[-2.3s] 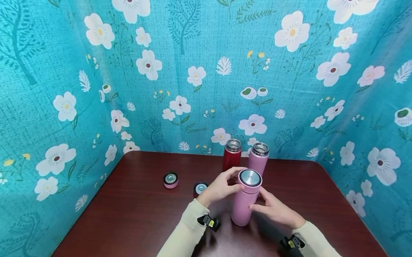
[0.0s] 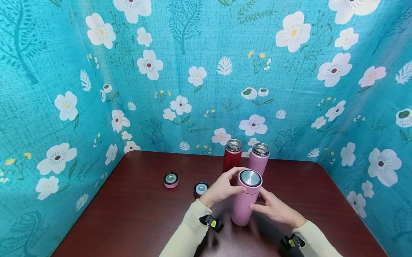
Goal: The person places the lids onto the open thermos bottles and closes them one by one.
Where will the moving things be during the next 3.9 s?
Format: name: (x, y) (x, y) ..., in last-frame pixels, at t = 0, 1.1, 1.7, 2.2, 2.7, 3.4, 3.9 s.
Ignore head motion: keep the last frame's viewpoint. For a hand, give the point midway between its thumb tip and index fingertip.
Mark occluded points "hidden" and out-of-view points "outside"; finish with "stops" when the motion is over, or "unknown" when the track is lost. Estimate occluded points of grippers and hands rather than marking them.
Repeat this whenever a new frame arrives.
tall pink thermos bottle: (244, 205) (245, 205) (245, 205) (245, 205) (260, 200) (290, 184) (297, 174)
pink lid with steel top: (250, 181) (251, 180) (251, 181) (251, 181) (268, 176) (302, 161) (310, 152)
left hand: (252, 180) (252, 179) (253, 179) (249, 180) (226, 183) (197, 188) (189, 190)
right hand: (251, 194) (251, 193) (252, 193) (251, 193) (265, 189) (300, 174) (308, 166)

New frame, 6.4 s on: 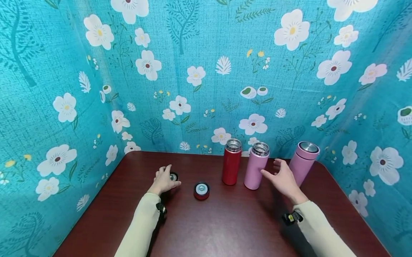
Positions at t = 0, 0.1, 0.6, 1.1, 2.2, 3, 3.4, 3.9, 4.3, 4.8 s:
pink thermos bottle: (256, 166) (256, 166) (256, 166) (256, 166) (260, 183) (253, 200) (248, 201) stops
pink lid with steel top: (173, 178) (173, 178) (173, 178) (173, 179) (191, 173) (204, 177) (212, 178) (217, 173) (218, 170) (219, 170)
left hand: (179, 173) (177, 174) (177, 178) (177, 180) (195, 172) (209, 175) (216, 176) (220, 172) (220, 167) (222, 168)
right hand: (273, 165) (272, 163) (266, 162) (262, 162) (265, 177) (258, 193) (251, 194) stops

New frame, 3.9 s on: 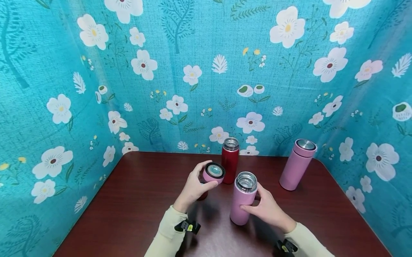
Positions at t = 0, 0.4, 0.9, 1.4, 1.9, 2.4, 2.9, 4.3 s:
pink lid with steel top: (214, 173) (214, 169) (215, 169) (219, 172) (224, 172) (231, 172) (242, 175) (248, 177)
left hand: (218, 171) (217, 166) (219, 167) (224, 169) (228, 170) (235, 171) (246, 173) (253, 177)

